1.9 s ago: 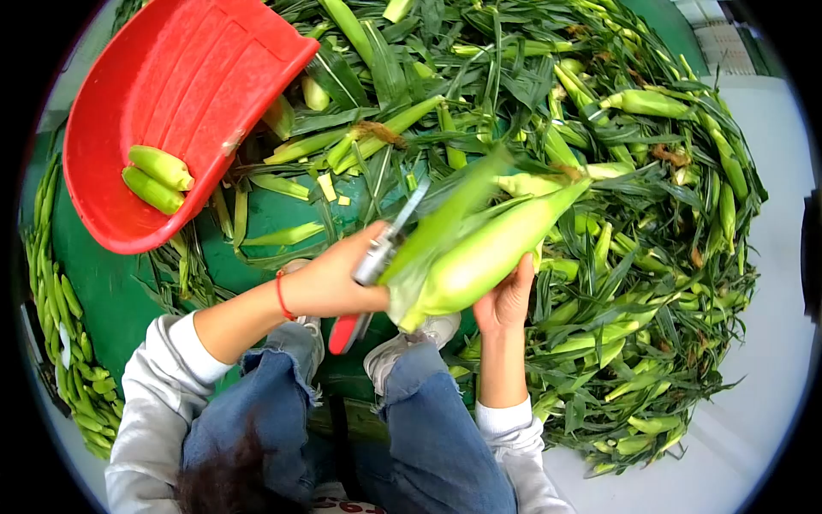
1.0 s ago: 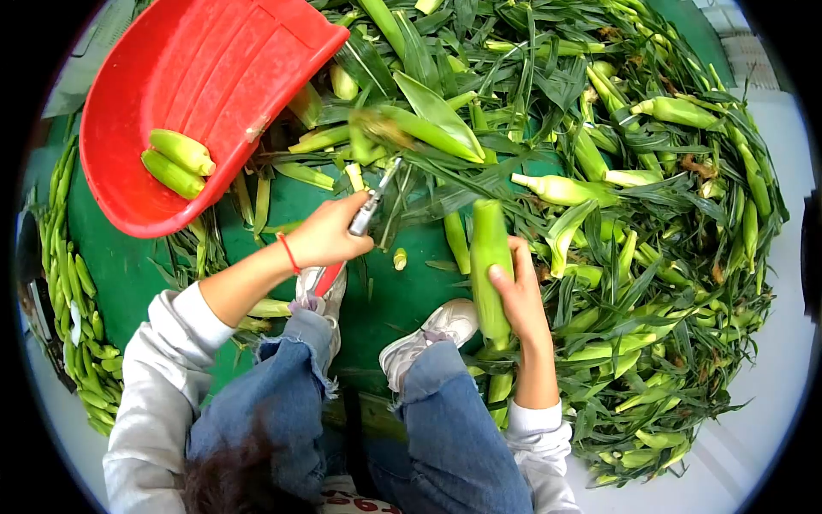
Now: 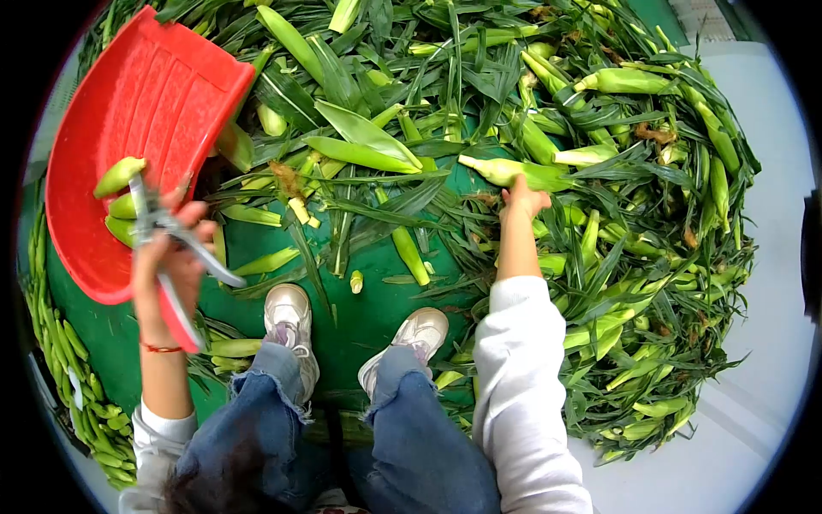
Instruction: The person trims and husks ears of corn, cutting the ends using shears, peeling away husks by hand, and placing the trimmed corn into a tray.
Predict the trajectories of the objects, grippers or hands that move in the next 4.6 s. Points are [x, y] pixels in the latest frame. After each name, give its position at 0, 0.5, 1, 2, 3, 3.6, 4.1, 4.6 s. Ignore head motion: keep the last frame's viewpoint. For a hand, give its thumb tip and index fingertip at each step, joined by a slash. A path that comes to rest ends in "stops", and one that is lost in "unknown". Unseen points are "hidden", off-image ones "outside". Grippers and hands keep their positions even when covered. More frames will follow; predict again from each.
red-handled pruning shears: [157, 234] [264, 286] [347, 343] [348, 292] [306, 248] [306, 243] [311, 241] [217, 274]
ear of corn: [519, 173] [526, 176] [495, 260] [398, 269] [372, 290] [377, 271] [398, 281] [255, 248]
left hand: [158, 229]/[179, 195] [287, 306]/[290, 253] [363, 377]/[368, 327] [334, 314]/[351, 258] [341, 259]/[330, 220] [325, 264]/[333, 214] [307, 271]/[320, 227] [230, 282]/[252, 249]
right hand: [513, 169]/[539, 192] [516, 156]/[521, 194] [512, 246]/[503, 223] [435, 312]/[448, 261] [382, 317]/[405, 266] [344, 306]/[355, 253] [385, 294]/[404, 250] [358, 299]/[360, 239]

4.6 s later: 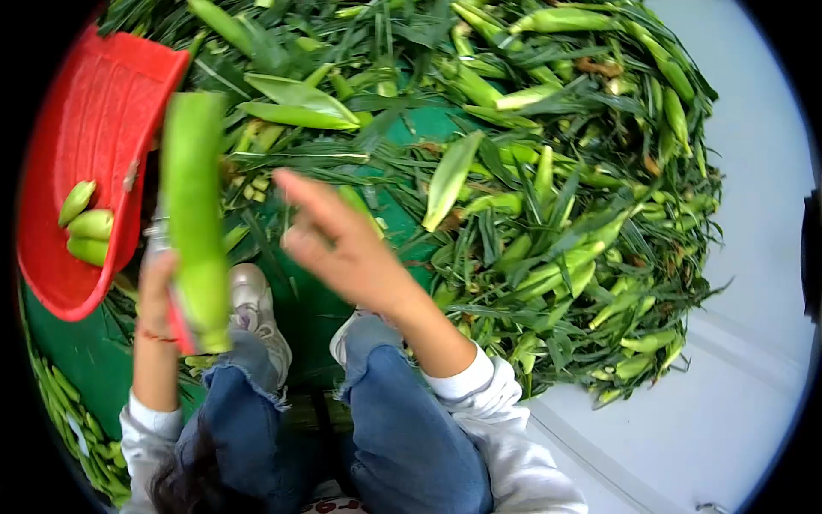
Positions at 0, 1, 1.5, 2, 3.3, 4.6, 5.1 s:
red-handled pruning shears: [161, 251] [139, 205] [276, 220] [297, 231] [301, 269] [221, 262] [269, 191]
ear of corn: [195, 218] [83, 213] stops
ear of corn: hidden [538, 228] [307, 227] [348, 196] [447, 178] [270, 222] [332, 268]
left hand: [171, 254]/[193, 221] [121, 186]/[154, 163] [300, 204]/[319, 193] [330, 249]/[299, 185] [321, 291]/[323, 246] [269, 271]/[242, 212] [287, 217]/[290, 155]
right hand: [290, 239]/[285, 177] [538, 207]/[555, 216] [334, 284]/[315, 279] [395, 155]/[362, 152] [457, 175]/[468, 156] [274, 278]/[296, 196] [363, 237]/[310, 263]

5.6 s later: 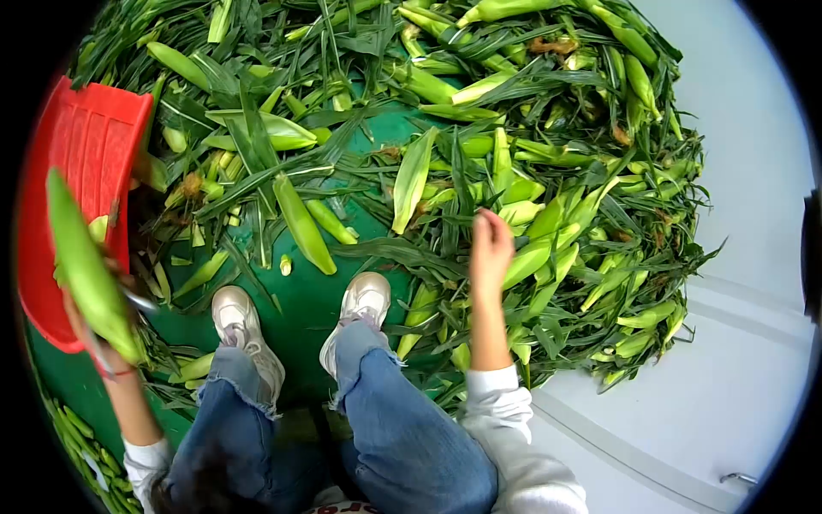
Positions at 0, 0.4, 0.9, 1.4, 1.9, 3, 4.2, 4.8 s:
red-handled pruning shears: [113, 315] [85, 257] [226, 246] [270, 255] [282, 275] [237, 253] [274, 279] [260, 242]
ear of corn: [90, 263] [61, 221] stops
ear of corn: [527, 261] [534, 229] [300, 268] [327, 197] [355, 196] [282, 204] [358, 186] [313, 216]
left hand: [70, 279]/[91, 239] [92, 272]/[96, 220] [222, 257]/[265, 234] [284, 281]/[276, 227] [297, 277]/[301, 245] [272, 278]/[259, 224] [289, 276]/[300, 252] [256, 264]/[259, 220]
right hand: [476, 218]/[481, 211] [500, 245]/[546, 235] [346, 259]/[313, 247] [357, 163]/[347, 156] [382, 170]/[402, 164] [317, 226]/[331, 190] [347, 193]/[375, 165] [336, 252]/[333, 197]

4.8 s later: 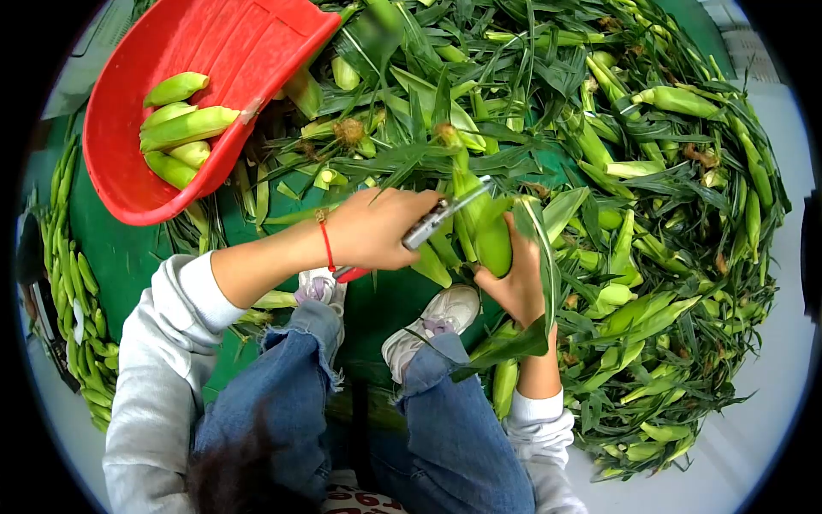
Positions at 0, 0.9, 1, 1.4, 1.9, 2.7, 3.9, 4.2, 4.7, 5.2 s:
red-handled pruning shears: [426, 225] [408, 182] [408, 184] [386, 170] hidden [368, 207] [416, 213] [398, 261] [424, 277] [457, 234]
ear of corn: [483, 225] [462, 225] [465, 220] [450, 236] hidden hidden hidden hidden hidden hidden
ear of corn: hidden hidden hidden hidden hidden [631, 363] [547, 226] [576, 244] [572, 246] [510, 255]
loose corn husk: hidden hidden hidden hidden hidden hidden [424, 240] [364, 196] stops
left hand: [412, 244]/[434, 204] [429, 202]/[442, 170] [429, 204]/[440, 171] [424, 196]/[421, 154] unknown
right hand: [483, 266]/[505, 216] [435, 251]/[483, 214] [426, 249]/[468, 212] [476, 227]/[437, 211] [557, 272]/[524, 253] [618, 365]/[629, 370] [579, 221]/[553, 197] [601, 245]/[597, 231] [570, 241]/[592, 229] [492, 291]/[526, 241]

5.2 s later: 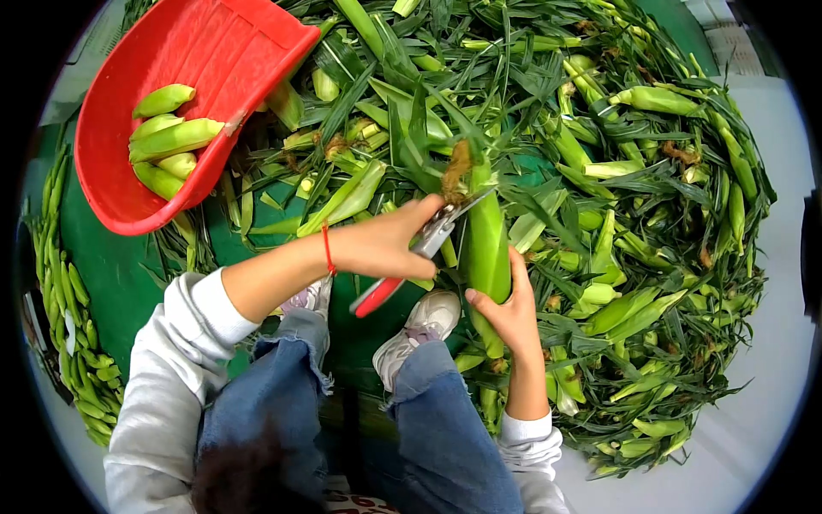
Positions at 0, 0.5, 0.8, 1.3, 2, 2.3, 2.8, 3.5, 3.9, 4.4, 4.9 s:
red-handled pruning shears: [432, 238] [398, 251] [391, 272] [424, 283] [292, 219] [157, 159] [425, 227] [381, 288] [418, 306] [407, 252] [402, 270]
ear of corn: [485, 257] [472, 277] [473, 277] [504, 267] [321, 186] [167, 106] stops
ear of corn: [619, 312] [619, 312] [619, 312] [619, 312] [619, 312] [631, 303] [623, 289] [552, 255] [529, 254] [531, 261] [494, 241]
loose corn husk: hidden hidden hidden hidden hidden hidden hidden hidden hidden [476, 244] [385, 80]
left hand: [431, 271]/[443, 212] [385, 281]/[412, 225] [378, 299]/[399, 264] [423, 318]/[450, 252] [311, 229]/[332, 199] [161, 128]/[186, 111] [437, 263]/[464, 209] [399, 294]/[412, 272] [440, 309]/[450, 292] [432, 277]/[441, 236] [400, 299]/[419, 238]
right hand: [469, 293]/[501, 243] [469, 319]/[488, 259] [484, 326]/[498, 265] [541, 260]/[485, 245] [521, 274]/[525, 249] [615, 300]/[636, 315] [646, 278]/[657, 275] [591, 250]/[598, 249] [565, 244]/[591, 246] [572, 249]/[548, 218] [483, 267]/[513, 236]

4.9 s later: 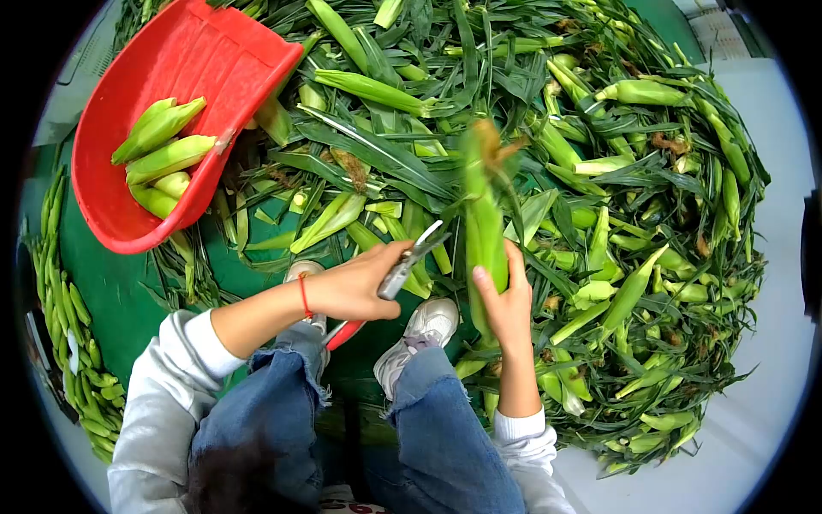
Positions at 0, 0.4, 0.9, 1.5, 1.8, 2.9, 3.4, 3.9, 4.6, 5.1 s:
red-handled pruning shears: [394, 278] [387, 255] [389, 270] [350, 182] [378, 196] [381, 205] [374, 212] [387, 210] [364, 187] [337, 280]
ear of corn: [484, 244] [450, 249] [478, 266] [451, 282] [425, 263] [424, 249] [420, 255] [427, 238] [444, 228] [453, 291]
left hand: [393, 307]/[409, 246] [389, 282]/[401, 250] [402, 299]/[415, 252] [383, 173]/[375, 162] [412, 214]/[407, 181] [407, 221]/[415, 190] [397, 241]/[410, 206] [416, 223]/[415, 194] [373, 219]/[396, 174] [335, 297]/[342, 257]
right hand: [474, 271]/[503, 238] [456, 288]/[481, 246] [513, 248]/[468, 242] [488, 249]/[429, 263] [424, 283]/[445, 249] [412, 276]/[453, 236] [419, 282]/[451, 239] [415, 264]/[448, 265] [504, 209]/[485, 219] [538, 230]/[514, 218]

